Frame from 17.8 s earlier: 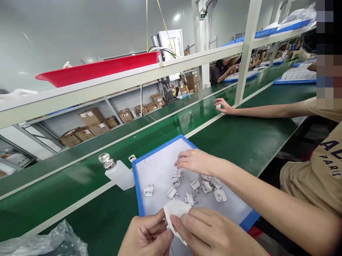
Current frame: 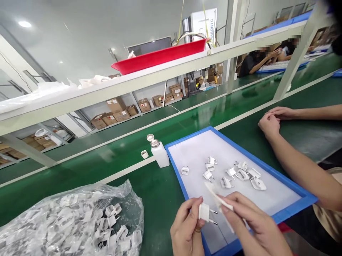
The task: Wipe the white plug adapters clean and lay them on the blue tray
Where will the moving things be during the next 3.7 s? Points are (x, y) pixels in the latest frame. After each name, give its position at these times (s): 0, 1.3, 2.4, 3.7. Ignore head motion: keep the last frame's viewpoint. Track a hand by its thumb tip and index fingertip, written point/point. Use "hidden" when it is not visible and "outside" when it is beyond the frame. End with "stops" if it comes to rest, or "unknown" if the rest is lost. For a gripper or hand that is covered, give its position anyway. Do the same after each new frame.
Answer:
white wiping cloth: (220, 202) (210, 186) (167, 216) hidden
white plug adapter: (205, 212) (213, 147) stops
white plug adapter: hidden hidden (166, 221) (169, 227)
left hand: (198, 215)/(204, 201) (119, 241)/(130, 231) (161, 230)/(171, 211) (168, 236)/(174, 218)
right hand: (222, 211)/(209, 200) (214, 187)/(212, 188) (177, 230)/(163, 220) unknown

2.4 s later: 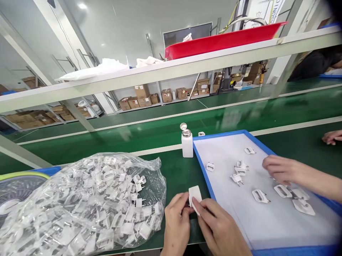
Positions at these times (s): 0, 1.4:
white plug adapter: (190, 201) (202, 207)
left hand: (185, 207)/(196, 195) (205, 213)/(203, 201)

